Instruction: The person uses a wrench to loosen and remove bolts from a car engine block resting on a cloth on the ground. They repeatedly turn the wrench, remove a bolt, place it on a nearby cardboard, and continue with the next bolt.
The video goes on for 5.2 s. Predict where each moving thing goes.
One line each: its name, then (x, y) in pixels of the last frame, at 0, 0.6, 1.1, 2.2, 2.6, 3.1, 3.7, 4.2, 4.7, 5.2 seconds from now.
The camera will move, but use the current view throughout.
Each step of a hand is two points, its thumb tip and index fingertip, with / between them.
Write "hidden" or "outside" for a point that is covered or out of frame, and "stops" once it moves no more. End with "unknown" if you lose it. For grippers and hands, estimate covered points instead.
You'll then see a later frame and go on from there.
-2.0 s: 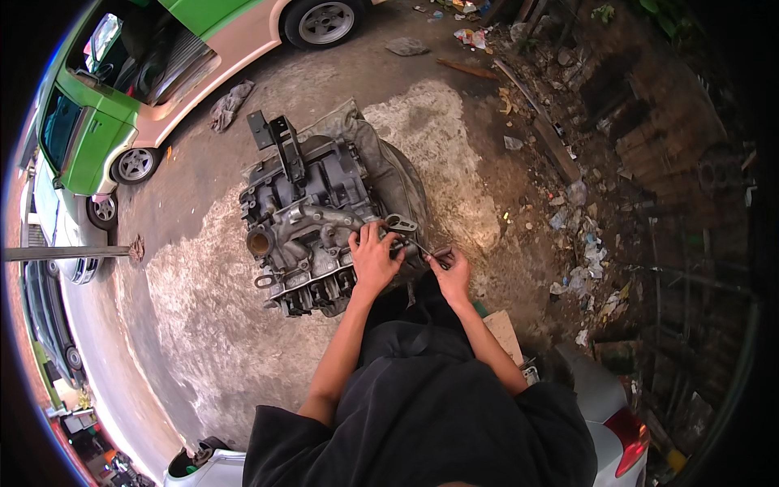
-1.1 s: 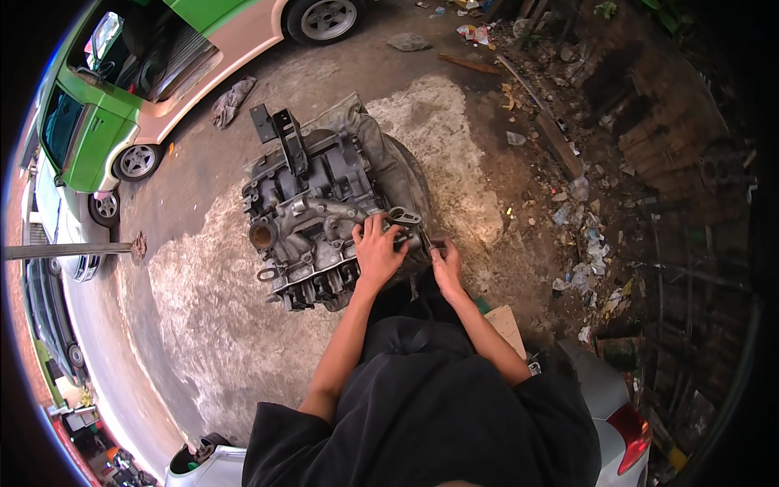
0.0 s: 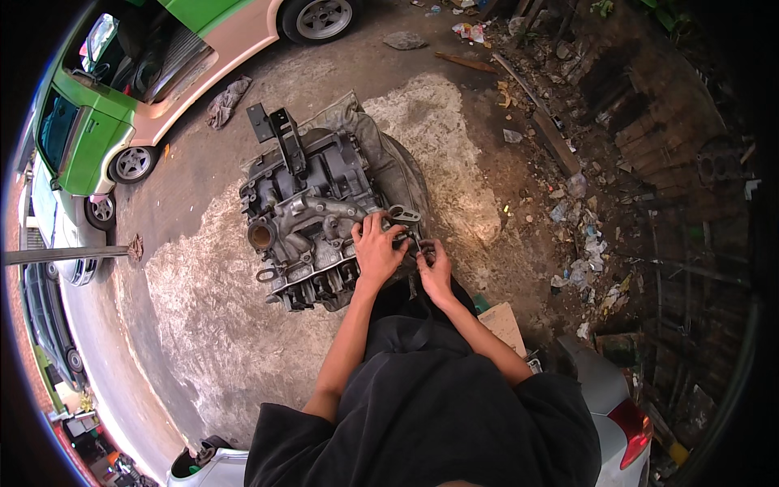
metal wrench: (419, 245) (418, 246) (418, 239) (430, 237) (422, 248) (418, 246) (414, 236) (399, 213) (426, 237) (420, 244)
right hand: (417, 254)/(421, 245) (417, 257)/(420, 244) (416, 242)/(416, 231) (433, 239)/(436, 240) (422, 260)/(425, 247) (418, 259)/(419, 248) (413, 239)/(412, 228) (397, 211)/(399, 204) (431, 242)/(432, 239) (419, 257)/(423, 246)

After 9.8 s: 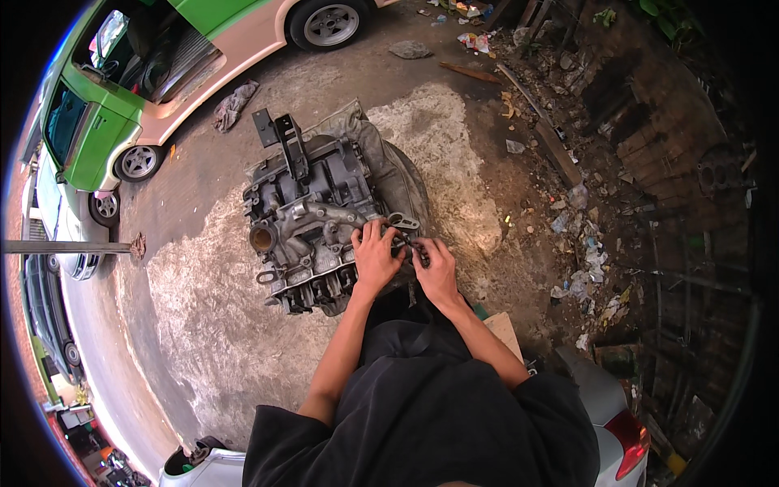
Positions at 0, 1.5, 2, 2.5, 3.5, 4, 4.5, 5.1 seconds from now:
right hand: (413, 251)/(415, 241) (427, 237)/(432, 240) (428, 263)/(427, 253) (422, 273)/(422, 265) (420, 278)/(422, 266) (421, 279)/(422, 267) (419, 275)/(422, 268) (421, 270)/(426, 266)

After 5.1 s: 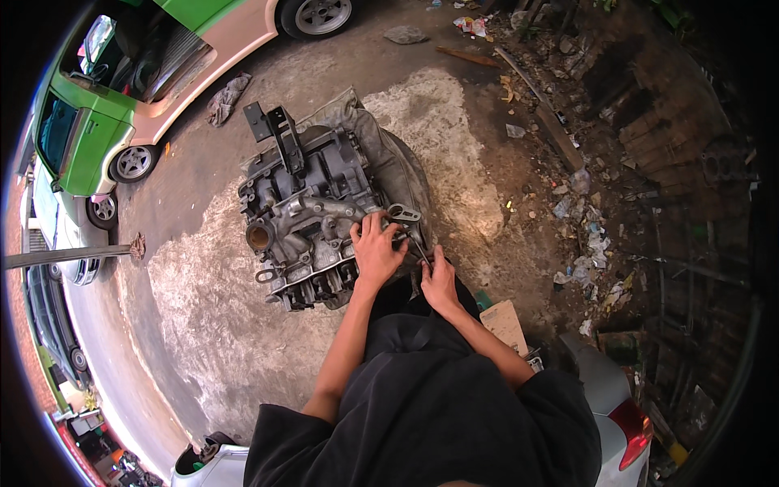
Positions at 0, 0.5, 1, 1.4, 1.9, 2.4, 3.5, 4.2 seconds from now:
metal wrench: (421, 250) (421, 246) (411, 216) (418, 216) (430, 241) (425, 245) (416, 253) (394, 213)
right hand: (424, 261)/(428, 257) (424, 257)/(427, 248) (409, 219)/(415, 210) (418, 209)/(430, 209) (437, 242)/(441, 247) (429, 250)/(433, 255) (414, 264)/(418, 255) (395, 213)/(397, 202)

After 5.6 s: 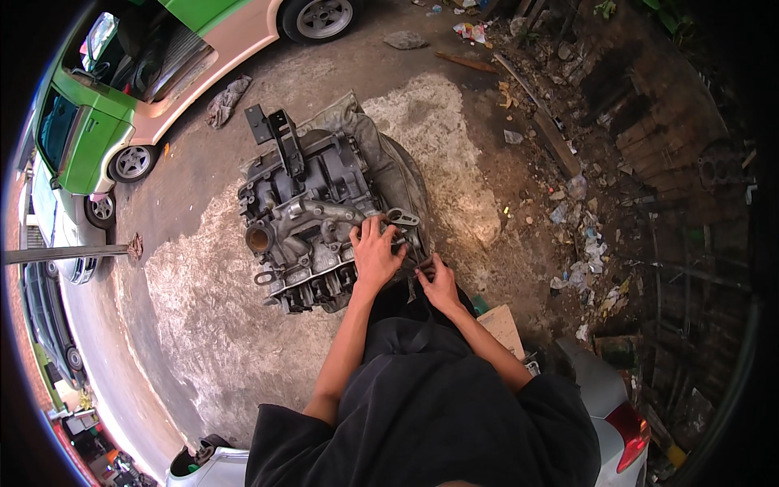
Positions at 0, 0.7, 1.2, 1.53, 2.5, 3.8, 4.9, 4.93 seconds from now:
metal wrench: (416, 258) (417, 259) (423, 253) (428, 245) (416, 253) stops
right hand: (417, 271)/(424, 266) (417, 270)/(425, 266) (425, 260)/(426, 253) (437, 247)/(434, 248) (417, 265)/(424, 259) (423, 260)/(427, 255) (417, 267)/(421, 257) (416, 267)/(421, 258)

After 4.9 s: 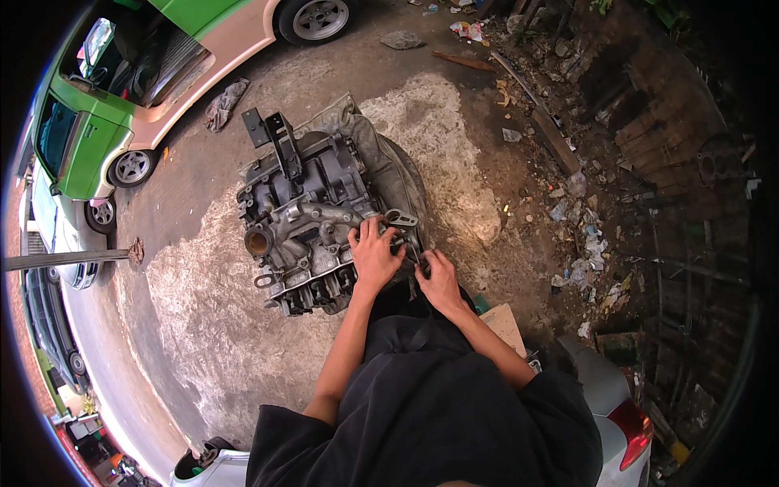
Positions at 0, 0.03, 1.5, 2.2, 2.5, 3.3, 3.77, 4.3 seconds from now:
metal wrench: (415, 256) (415, 256) (428, 221) (422, 249) (426, 250) (416, 253) (412, 258) (408, 250)
right hand: (416, 268)/(421, 258) (416, 268)/(420, 258) (439, 221)/(438, 220) (430, 258)/(426, 246) (432, 257)/(428, 246) (416, 268)/(418, 258) (413, 275)/(415, 266) (413, 268)/(412, 258)

